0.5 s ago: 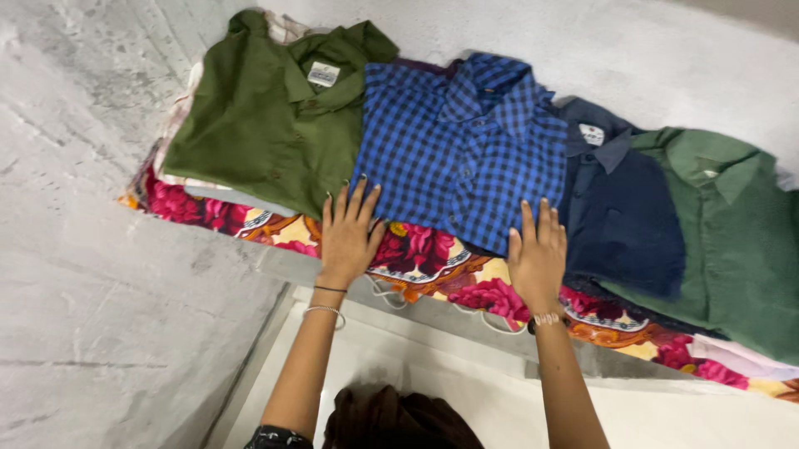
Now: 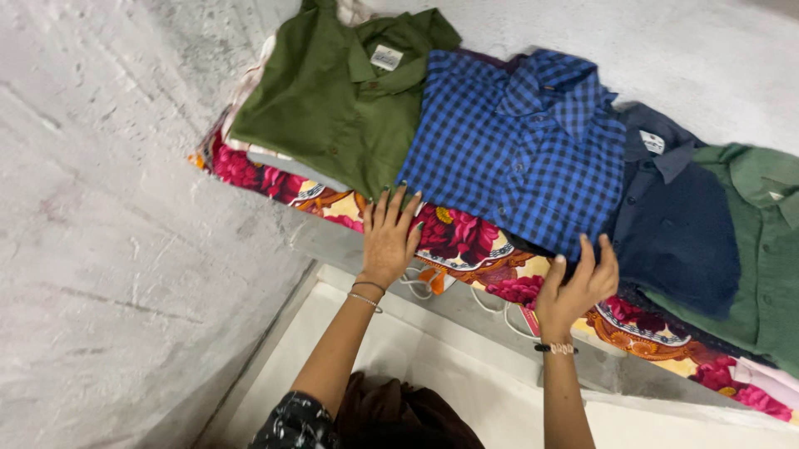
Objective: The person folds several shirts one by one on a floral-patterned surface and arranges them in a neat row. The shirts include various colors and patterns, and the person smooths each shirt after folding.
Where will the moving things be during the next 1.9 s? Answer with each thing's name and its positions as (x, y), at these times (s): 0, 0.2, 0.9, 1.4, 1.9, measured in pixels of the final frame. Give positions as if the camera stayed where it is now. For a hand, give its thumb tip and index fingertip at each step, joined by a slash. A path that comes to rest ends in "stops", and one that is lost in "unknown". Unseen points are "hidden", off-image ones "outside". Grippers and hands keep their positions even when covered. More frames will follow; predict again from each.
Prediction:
left hand: (419, 226)/(417, 193) (417, 229)/(414, 196) (396, 235)/(385, 199) (374, 316)/(347, 274) outside
right hand: (559, 256)/(583, 236) (508, 227)/(526, 200) (462, 234)/(474, 210) (402, 325)/(414, 287) outside

